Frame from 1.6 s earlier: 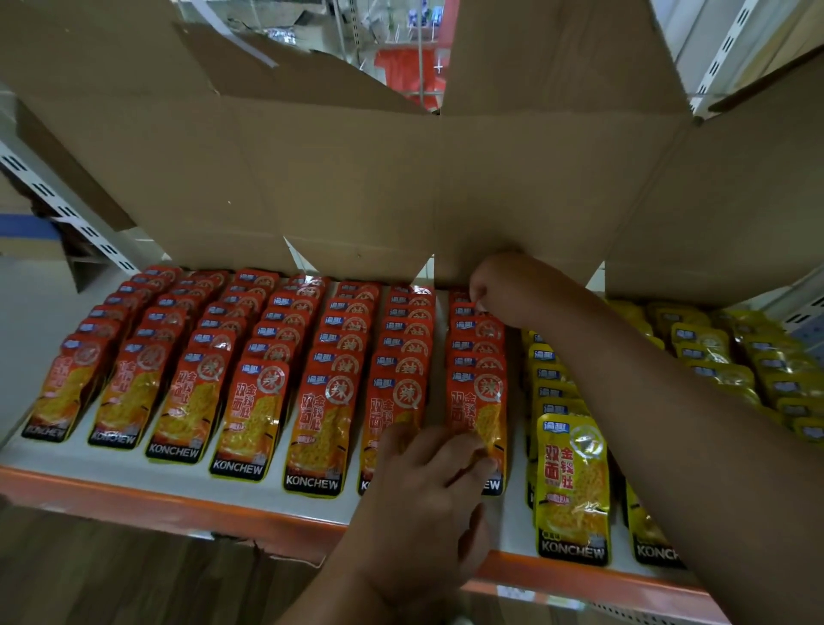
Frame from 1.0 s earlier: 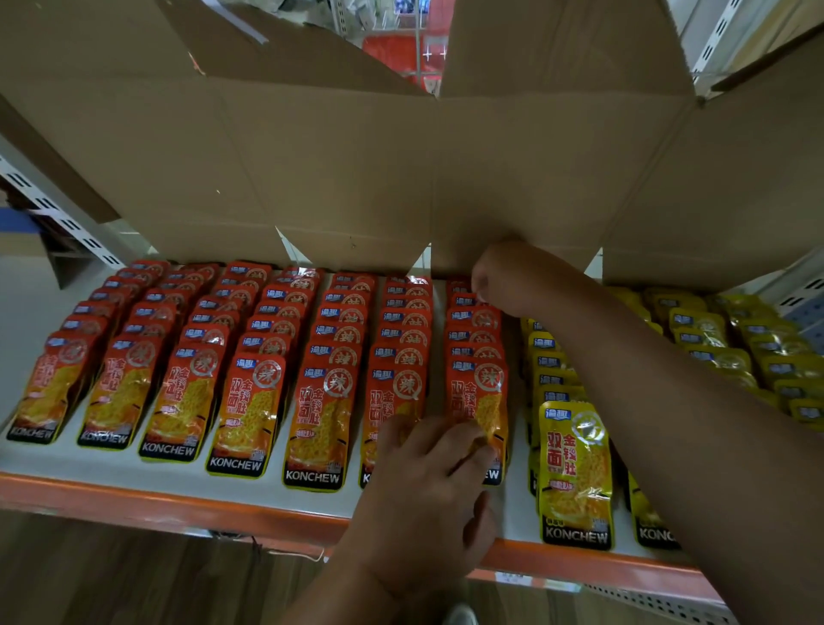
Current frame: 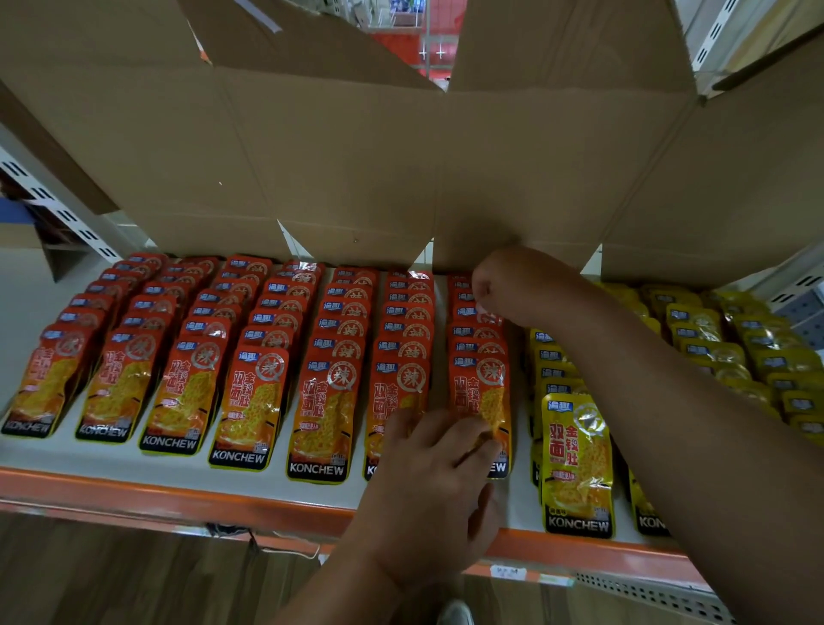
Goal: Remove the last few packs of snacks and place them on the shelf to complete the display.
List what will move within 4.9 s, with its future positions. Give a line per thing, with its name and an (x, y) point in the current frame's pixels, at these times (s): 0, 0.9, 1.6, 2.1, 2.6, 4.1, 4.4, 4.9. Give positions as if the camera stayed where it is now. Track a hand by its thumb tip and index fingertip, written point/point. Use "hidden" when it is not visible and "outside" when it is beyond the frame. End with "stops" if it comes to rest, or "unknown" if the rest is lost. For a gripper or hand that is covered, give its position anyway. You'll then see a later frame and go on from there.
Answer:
right hand: (476, 299)/(479, 303) (480, 323)/(481, 315) (484, 319)/(484, 318) (483, 313)/(490, 314) (487, 319)/(494, 324) (473, 301)/(474, 308) (475, 305)/(481, 308) (483, 323)/(487, 331)

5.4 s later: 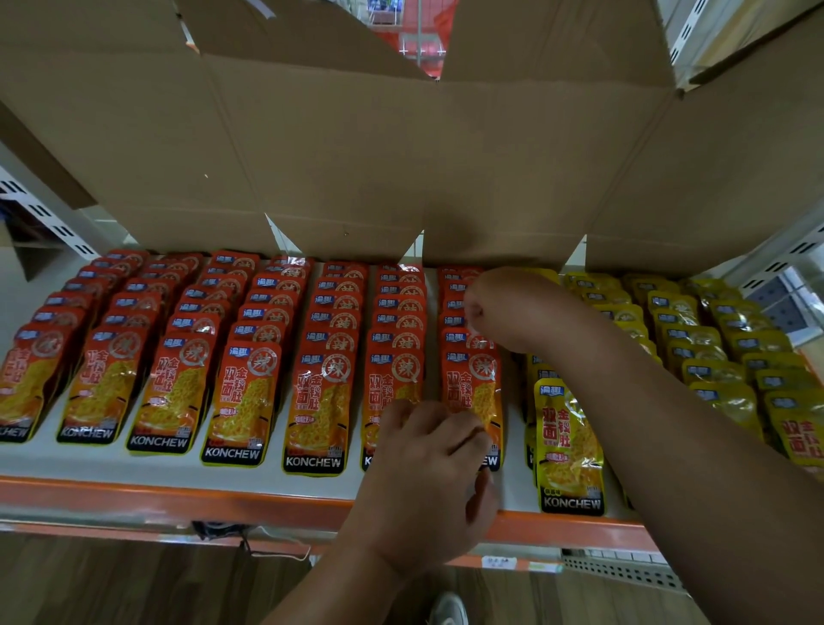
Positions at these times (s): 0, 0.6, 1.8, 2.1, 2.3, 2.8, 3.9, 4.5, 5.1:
left hand: (490, 477)/(488, 451) (511, 487)/(525, 456) (576, 498)/(577, 446) (577, 503)/(579, 447) (577, 503)/(579, 447) (577, 503)/(578, 447) (577, 498)/(579, 446) (572, 488)/(572, 441) (571, 487)/(573, 445)
right hand: (470, 314)/(475, 321) (593, 320)/(594, 337) (553, 269)/(540, 280) (556, 272)/(547, 285) (554, 273)/(545, 285) (556, 281)/(555, 293) (563, 272)/(557, 284) (565, 360)/(571, 362) (564, 354)/(565, 362)

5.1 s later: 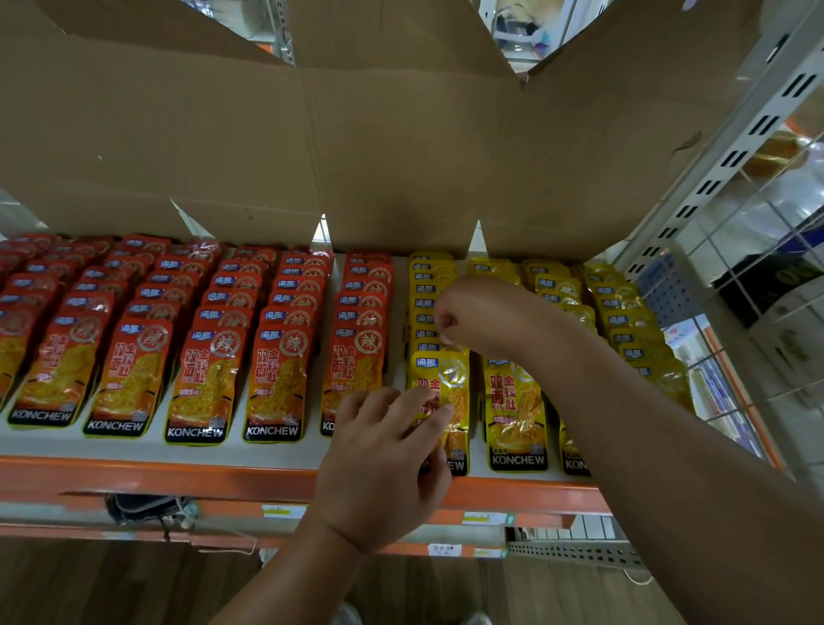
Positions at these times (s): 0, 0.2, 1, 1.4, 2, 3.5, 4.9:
left hand: (436, 449)/(443, 412) (437, 450)/(443, 411) (521, 458)/(523, 430) (520, 460)/(525, 432) (521, 459)/(527, 434) (601, 475)/(607, 442) (605, 478)/(601, 451)
right hand: (446, 330)/(448, 337) (450, 328)/(451, 336) (527, 302)/(526, 314) (520, 283)/(514, 284) (516, 295)/(512, 305) (590, 285)/(579, 286) (579, 297)/(566, 301)

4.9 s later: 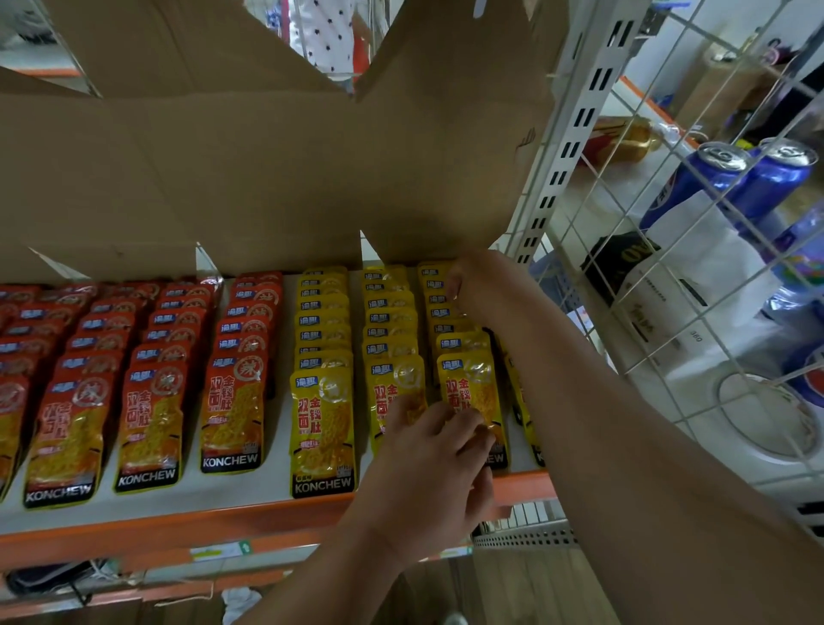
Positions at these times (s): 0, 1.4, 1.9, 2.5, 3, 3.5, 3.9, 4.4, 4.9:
right hand: (468, 294)/(459, 299) (472, 312)/(470, 310) (470, 308)/(458, 311) (473, 310)/(469, 315) (459, 322)/(459, 323) (458, 325)/(458, 327) (462, 323)/(458, 334) (486, 298)/(475, 313) (550, 282)/(522, 271)

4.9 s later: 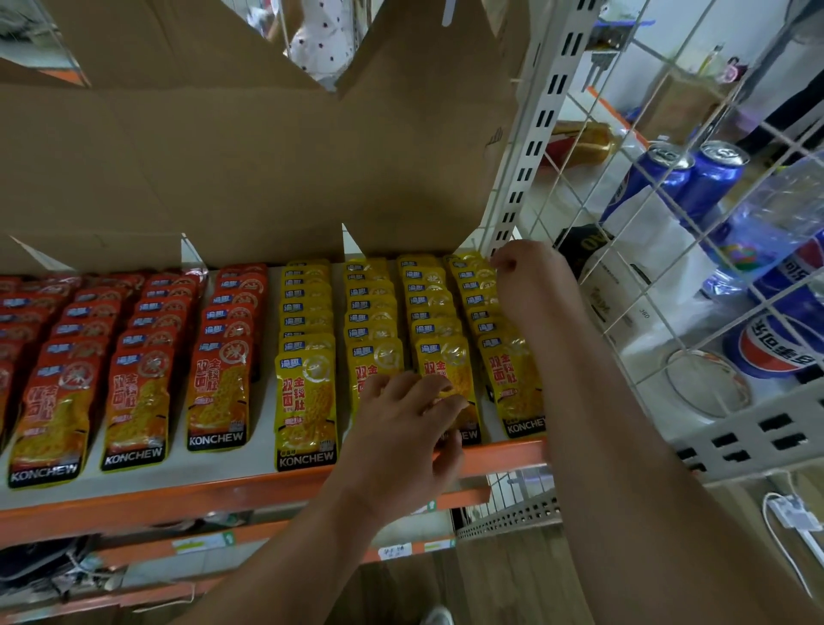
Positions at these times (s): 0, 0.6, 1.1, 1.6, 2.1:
yellow snack pack: (429, 302) (429, 302) (425, 286) stops
left hand: (452, 434)/(457, 404) (435, 433)/(441, 400) (436, 436)/(439, 404) stops
right hand: (518, 269)/(493, 259) (468, 264)/(445, 265) (434, 281)/(407, 266) (437, 282)/(408, 269) (436, 282)/(414, 269)

